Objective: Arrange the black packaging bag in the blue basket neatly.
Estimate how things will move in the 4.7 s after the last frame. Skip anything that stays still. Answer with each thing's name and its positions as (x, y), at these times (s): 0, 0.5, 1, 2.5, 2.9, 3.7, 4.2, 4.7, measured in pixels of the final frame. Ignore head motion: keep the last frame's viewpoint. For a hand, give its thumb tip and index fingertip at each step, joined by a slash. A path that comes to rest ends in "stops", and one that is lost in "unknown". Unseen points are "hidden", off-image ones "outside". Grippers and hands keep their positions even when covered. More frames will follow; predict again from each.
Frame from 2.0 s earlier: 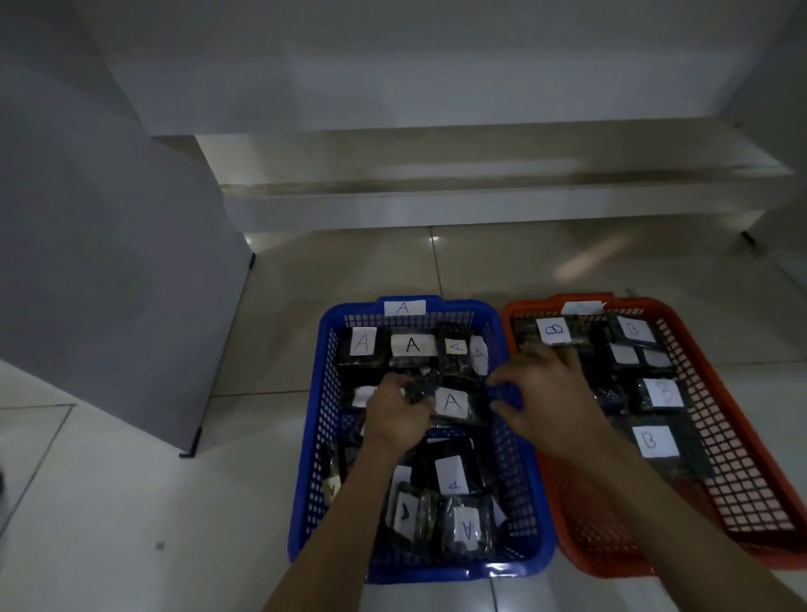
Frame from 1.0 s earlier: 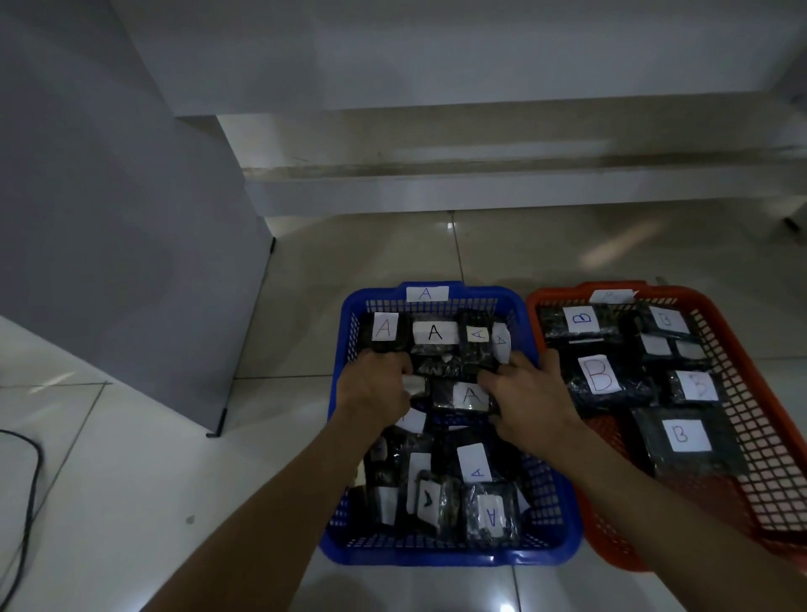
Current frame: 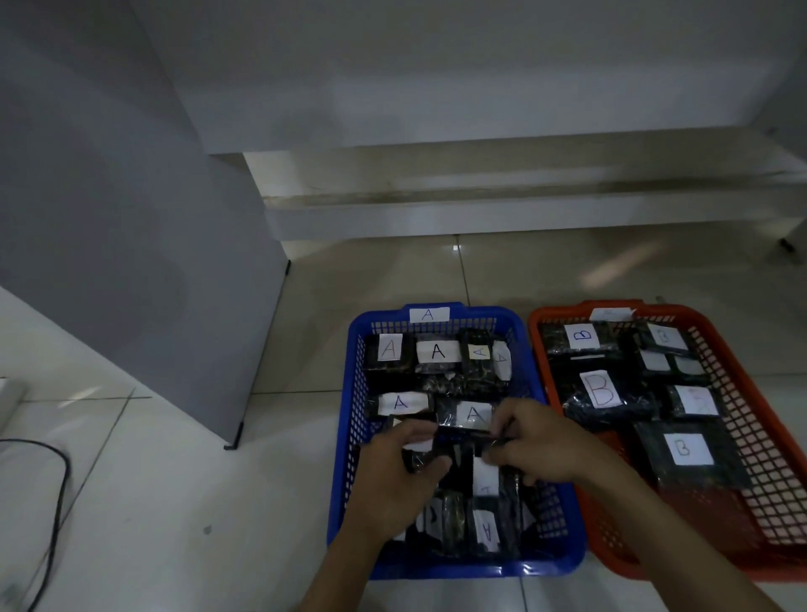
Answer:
wide black package with small A label: (480, 474) (443, 403) (399, 395) (396, 396) stops
black package with white A label: (403, 404) (403, 404) (403, 404) (460, 382) (388, 334) stops
black package with long A label: (425, 485) (425, 485) (425, 485) (425, 485) (425, 485) (418, 504) (455, 449) (480, 410)
left hand: (447, 458)/(439, 424) (439, 428)/(429, 371) (377, 418)/(364, 366) (382, 428)/(378, 377) (379, 426)/(381, 392) (404, 445)/(409, 431) (450, 479)/(445, 425) (457, 427)/(468, 392)
right hand: (483, 458)/(493, 438) (472, 408)/(484, 402) (416, 416)/(434, 383) (477, 400)/(482, 369) (398, 332)/(411, 318) (414, 486)/(411, 446) (474, 436)/(479, 423) (491, 418)/(501, 385)

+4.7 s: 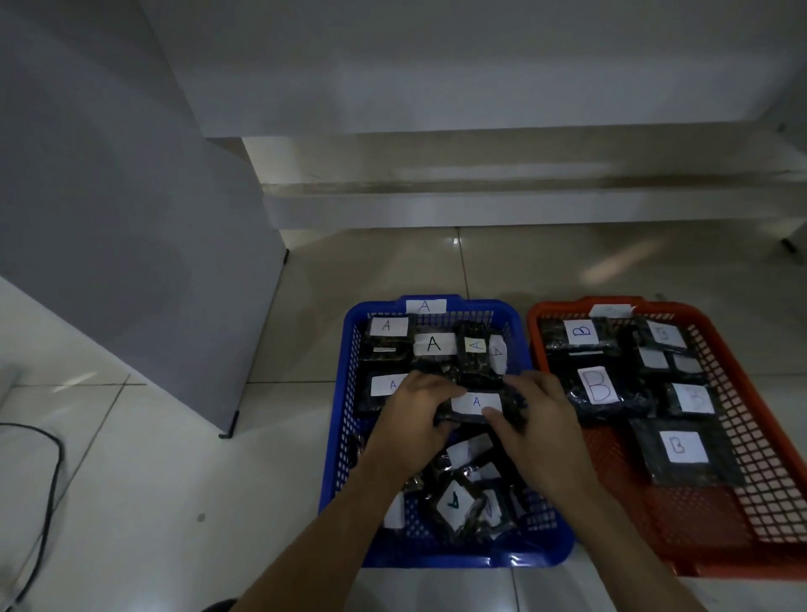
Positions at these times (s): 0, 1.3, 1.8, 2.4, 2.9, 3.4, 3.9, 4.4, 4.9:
small black package with bold A label: (455, 505) (455, 505) (450, 500) (425, 421) (404, 386) (428, 370) (468, 321) stops
small black package with thin A label: (493, 509) (493, 509) (489, 506) (499, 414) (431, 327) stops
large shiny black package with A label: (483, 473) (483, 473) (483, 473) (483, 473) (483, 473) (483, 473) (483, 473) (483, 473) (467, 485)
left hand: (453, 420)/(465, 385) (452, 422)/(449, 393) (468, 540)/(479, 481) (426, 425)/(426, 398) (403, 384)/(401, 367) (428, 367)/(425, 355) (410, 346)/(412, 314) (395, 350)/(408, 310) (413, 371)/(412, 331)
right hand: (487, 412)/(498, 379) (515, 444)/(505, 410) (493, 540)/(485, 486) (502, 416)/(494, 390) (439, 329)/(450, 324) (459, 400)/(446, 358) (473, 348)/(483, 320) (473, 342)/(477, 318) (488, 475)/(462, 460)

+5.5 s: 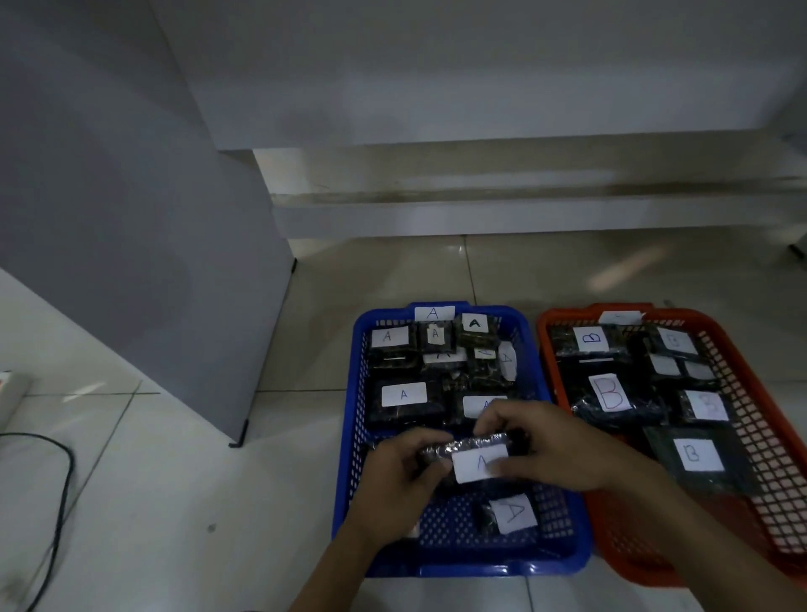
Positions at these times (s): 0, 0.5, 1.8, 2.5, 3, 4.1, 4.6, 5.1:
large shiny black package with A label: (477, 462) (414, 370) (423, 363) (421, 359) (414, 361) stops
black package with faint A label: (478, 455) (478, 455) (504, 384) (487, 359) (486, 359) (486, 359) (486, 359) (486, 353)
black package with red A label: (511, 514) (511, 514) (511, 514) (511, 514) (497, 481) (513, 404) (514, 407) (514, 387)
left hand: (443, 461)/(452, 440) (387, 361)/(381, 345) (427, 390)/(429, 349) (420, 387)/(426, 350) (467, 473)/(475, 426) (512, 431)/(509, 405) (508, 426)/(508, 413) (468, 363)/(473, 341)
right hand: (490, 474)/(477, 440) (435, 405)/(423, 358) (500, 412)/(505, 385) (488, 384)/(483, 357) (502, 496)/(494, 471) (537, 431)/(498, 410) (516, 439)/(499, 402) (532, 433)/(513, 392)

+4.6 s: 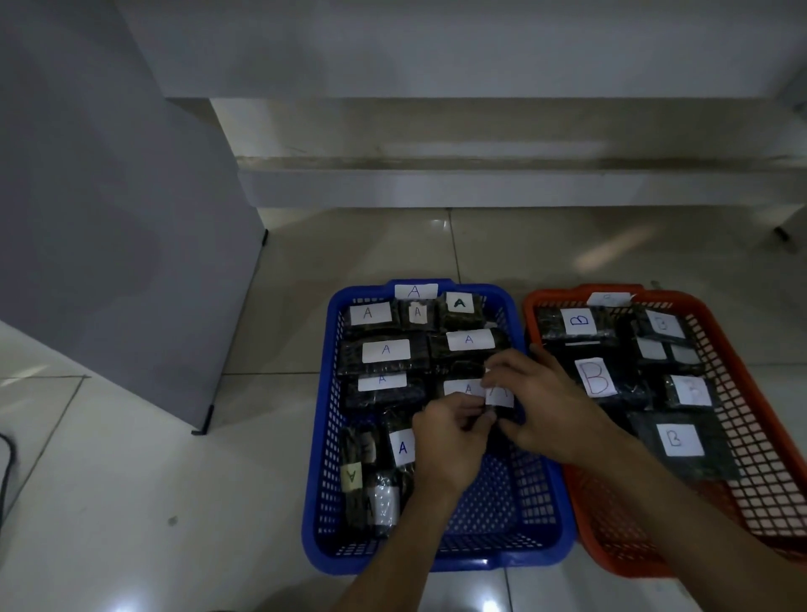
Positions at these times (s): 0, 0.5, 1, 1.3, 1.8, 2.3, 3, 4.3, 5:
black package with red A label: (499, 395) (499, 373) (500, 378) stops
black package with blue A label: (402, 447) (402, 447) (402, 447) (402, 447) (417, 450) (475, 403) (470, 370) (468, 360) (468, 360)
squarish black package with A label: (385, 505) (385, 505) (385, 505) (385, 505) (385, 505) (385, 505) (385, 505) (385, 489) (436, 396)
left hand: (491, 413)/(491, 399) (451, 346)/(457, 322) (441, 355)/(455, 325) (421, 347)/(427, 323) (402, 430)/(413, 405) (442, 423)/(439, 387) (398, 367)/(401, 316) (366, 435)/(379, 408) (413, 393)/(406, 363)
right hand: (499, 426)/(482, 387) (516, 419)/(497, 376) (510, 425)/(504, 375) (452, 433)/(451, 411) (433, 488)/(419, 444) (517, 437)/(502, 400) (480, 398)/(474, 359) (374, 513)/(384, 466) (445, 407)/(456, 373)

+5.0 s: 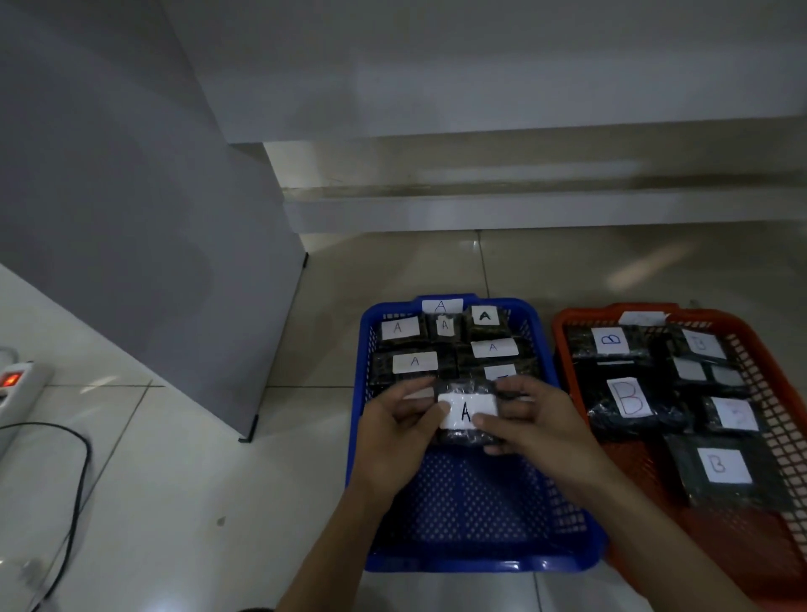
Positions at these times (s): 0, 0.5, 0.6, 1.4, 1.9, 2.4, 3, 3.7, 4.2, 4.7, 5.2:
squarish black package with A label: (465, 411) (446, 324) stops
slim black package with yellow label: (389, 483) (389, 483) (389, 483) (417, 456) (449, 427) (450, 417) (382, 336) stops
small black package with rounded A label: (398, 456) (398, 456) (398, 456) (398, 456) hidden hidden hidden (396, 448) (408, 444) (519, 397) (492, 342)
left hand: (443, 408)/(436, 379) (435, 321)/(421, 309) (435, 323)/(424, 313) (394, 424)/(396, 401) (431, 454)/(415, 402) (412, 426)/(426, 426) (392, 372)/(377, 356) (367, 400)/(359, 383) (391, 485)/(413, 427) (517, 423)/(514, 365) (423, 371)/(418, 328)
right hand: (474, 422)/(484, 390) (457, 340)/(466, 307) (462, 340)/(467, 308) (419, 460)/(422, 449) (484, 454)/(485, 400) (473, 399)/(466, 398) (390, 316)/(386, 306) (419, 492)/(408, 452) (401, 465)/(416, 439) (524, 431)/(511, 369) (500, 362)/(496, 326)

